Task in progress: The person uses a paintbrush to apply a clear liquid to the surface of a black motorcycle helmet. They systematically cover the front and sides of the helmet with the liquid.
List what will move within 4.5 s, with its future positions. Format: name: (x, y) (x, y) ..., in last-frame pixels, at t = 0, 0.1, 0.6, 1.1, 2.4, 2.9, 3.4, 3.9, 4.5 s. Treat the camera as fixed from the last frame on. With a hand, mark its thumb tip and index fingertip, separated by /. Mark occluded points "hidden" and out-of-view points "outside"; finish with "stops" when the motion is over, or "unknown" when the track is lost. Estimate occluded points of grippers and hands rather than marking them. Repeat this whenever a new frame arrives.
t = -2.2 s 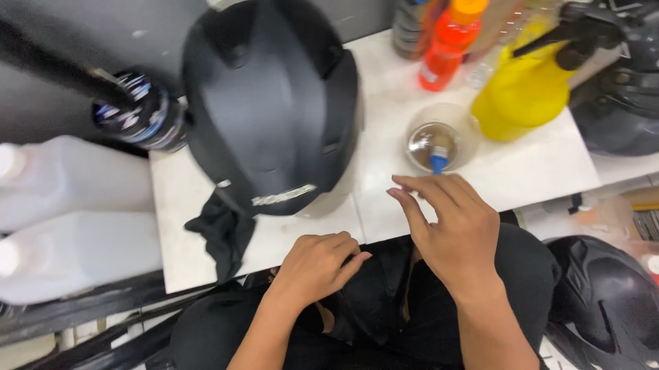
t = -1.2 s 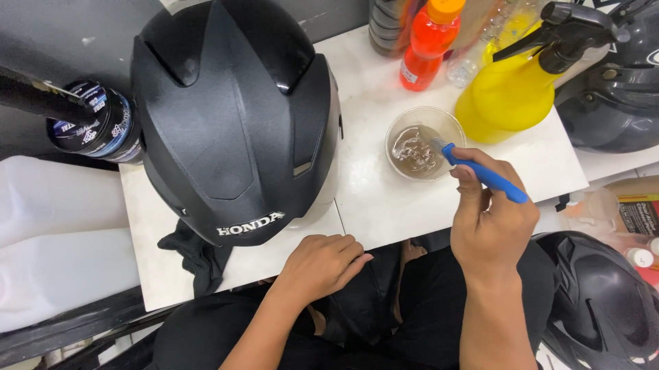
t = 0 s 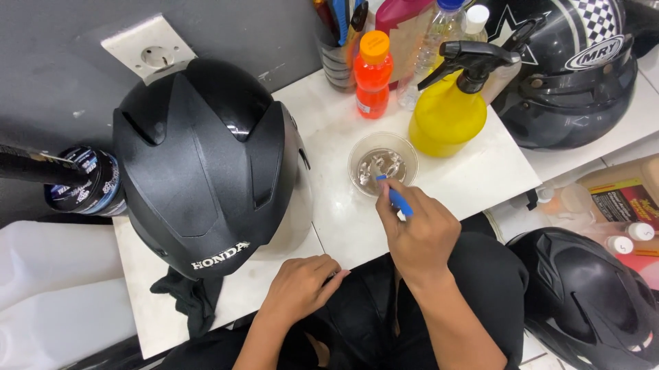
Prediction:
blue-handled paintbrush: (391, 192) (400, 204) (402, 199) (394, 198) (397, 194) (398, 216) (320, 248) (286, 266) (271, 236)
black Honda helmet: (208, 168) (208, 168) (208, 168) (208, 168) (208, 168) (208, 168) (208, 168) (237, 185) (242, 193)
left hand: (345, 273)/(330, 279) (345, 274)/(329, 279) (343, 268)/(328, 274) (342, 269)/(327, 275) (341, 267)/(327, 274) (270, 279)/(309, 267) (243, 233)/(249, 253) (270, 261)/(284, 257) (269, 268)/(283, 260)
right hand: (384, 184)/(387, 182) (392, 194)/(393, 192) (398, 196)/(399, 189) (389, 194)/(394, 192) (392, 192)/(394, 188) (408, 220)/(398, 209) (329, 252)/(319, 239) (292, 282)/(287, 243) (264, 257)/(266, 216)

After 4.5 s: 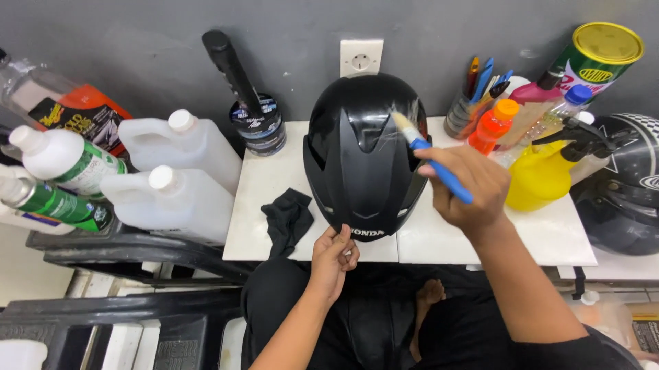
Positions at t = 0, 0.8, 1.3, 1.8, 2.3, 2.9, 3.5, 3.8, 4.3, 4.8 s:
blue-handled paintbrush: (428, 157) (423, 172) (413, 173) (424, 183) (424, 192) (408, 208) (397, 233) (408, 200) (404, 216) (407, 232)
left hand: (347, 224)/(355, 227) (348, 241)/(355, 239) (348, 244)/(355, 242) (347, 244)/(355, 237) (350, 243)/(358, 235) (350, 240)/(357, 239) (348, 232)/(355, 226) stops
right hand: (417, 168)/(419, 153) (415, 186)/(418, 170) (404, 191)/(406, 176) (413, 200)/(416, 182) (417, 211)/(419, 191) (400, 229)/(399, 212) (389, 246)/(387, 238) (402, 217)/(400, 205) (396, 235)/(397, 223) (407, 245)/(400, 238)

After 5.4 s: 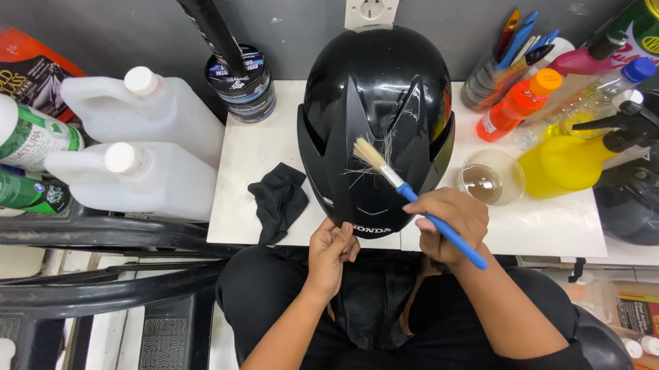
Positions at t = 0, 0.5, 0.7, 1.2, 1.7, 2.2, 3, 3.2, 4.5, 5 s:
blue-handled paintbrush: (416, 200) (421, 199) (400, 178) (392, 153) (394, 135) (410, 154) (424, 202) (445, 225) (464, 217) (452, 251)
left hand: (349, 221)/(357, 212) (349, 225)/(357, 216) (349, 225)/(356, 214) (352, 226)/(357, 231) (351, 226)/(356, 234) (351, 226)/(359, 227) (352, 224)/(355, 233) (350, 224)/(356, 225) (344, 216)/(352, 211) (341, 215)/(349, 210)
right hand: (421, 223)/(410, 209) (424, 214)/(409, 205) (401, 188)/(392, 189) (392, 164)/(384, 159) (394, 148)/(384, 141) (406, 166)/(397, 161) (429, 209)/(410, 212) (456, 230)/(431, 234) (487, 220)/(456, 224) (460, 259)/(440, 267)

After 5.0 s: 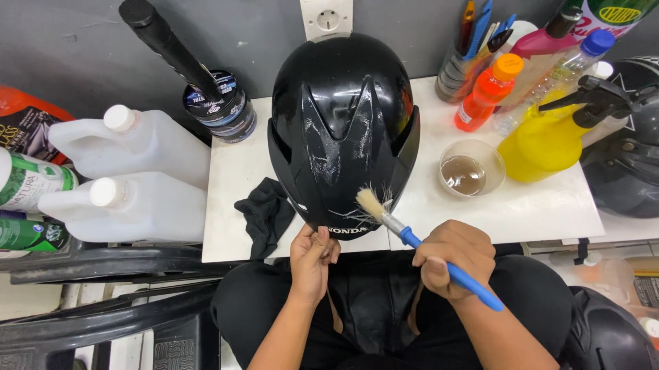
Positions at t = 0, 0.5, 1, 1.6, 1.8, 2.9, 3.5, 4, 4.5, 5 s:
blue-handled paintbrush: (424, 248) (419, 254) (436, 214) (442, 238) (448, 198) (417, 256) (419, 256) (422, 244) (395, 251) (412, 213)
black Honda helmet: (343, 136) (345, 134) (345, 135) (346, 135) (344, 135) (346, 131) (345, 132) (340, 128) (337, 123) (337, 121)
left hand: (323, 223)/(333, 217) (327, 224)/(336, 216) (326, 226)/(334, 215) (326, 224)/(335, 219) (326, 225)/(334, 218) (316, 224)/(332, 225) (314, 223)/(331, 221) (310, 221)/(326, 218) (308, 213)/(321, 218) (307, 207)/(319, 216)
right hand: (429, 255)/(416, 264) (426, 270)/(411, 268) (460, 210)/(432, 223) (449, 267)/(431, 254) (453, 225)/(430, 208) (426, 256)/(411, 273) (419, 266)/(412, 278) (425, 259)/(411, 254) (382, 266)/(383, 252) (395, 225)/(398, 219)

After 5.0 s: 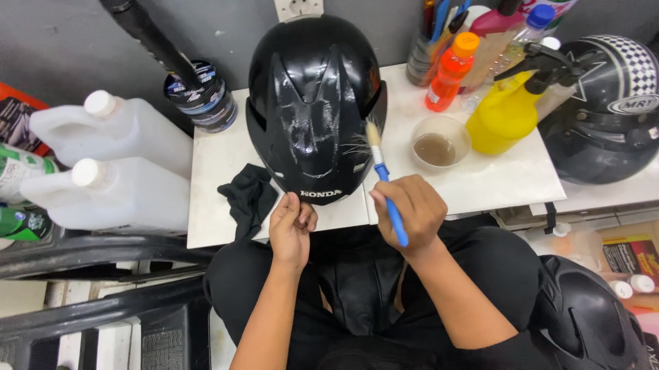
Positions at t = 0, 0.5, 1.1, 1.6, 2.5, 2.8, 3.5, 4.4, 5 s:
blue-handled paintbrush: (385, 182) (381, 175) (350, 204) (353, 195) (403, 143) (406, 146) (395, 179) (361, 185) (327, 185)
black Honda helmet: (316, 109) (315, 111) (315, 109) (315, 112) (313, 124) (312, 126) (320, 116) (322, 100) (320, 99)
left hand: (291, 192)/(304, 201) (288, 196)/(304, 190) (291, 190)/(305, 199) (290, 192)/(305, 200) (287, 212)/(304, 211) (289, 217)/(292, 235) (285, 198)/(302, 201) (302, 174)/(314, 188) (315, 166)/(321, 186)
right hand: (369, 192)/(374, 190) (364, 179)/(370, 182) (331, 213)/(341, 212) (334, 200)/(341, 202) (391, 148)/(385, 155) (401, 156)/(390, 162) (376, 185)/(376, 192) (340, 203)/(348, 202) (306, 206)/(319, 200)

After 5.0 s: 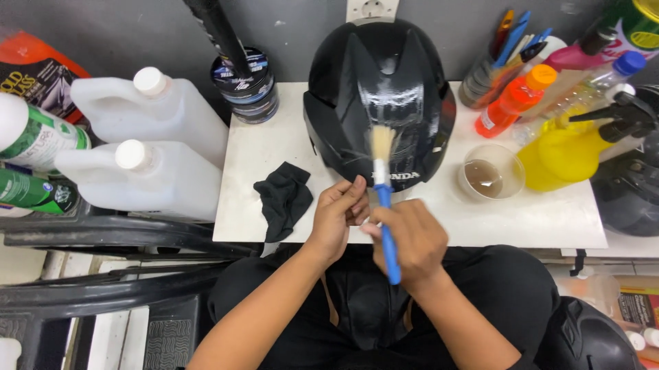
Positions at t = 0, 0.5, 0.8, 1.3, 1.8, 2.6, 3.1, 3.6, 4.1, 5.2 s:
blue-handled paintbrush: (385, 205) (403, 179) (357, 166) (373, 129) (389, 123) (382, 163) (383, 193) (386, 167) (384, 176) (356, 167)
black Honda helmet: (379, 106) (382, 112) (380, 117) (379, 134) (386, 140) (389, 139) (383, 121) (385, 115) (386, 106) (399, 114)
left hand: (361, 176)/(363, 198) (381, 188)/(366, 220) (375, 203)/(375, 217) (378, 216)/(366, 238) (362, 222)/(360, 241) (363, 221)/(363, 237) (371, 205)/(366, 226) (369, 185)/(376, 199) (353, 195)/(362, 213) (365, 207)/(377, 216)
right hand: (362, 225)/(371, 218) (389, 190)/(393, 191) (341, 180)/(346, 178) (364, 148)/(361, 131) (383, 142)/(378, 129) (371, 182)/(369, 168) (373, 210)/(375, 197) (375, 179)/(372, 172) (370, 192)/(373, 183) (346, 173)/(344, 168)

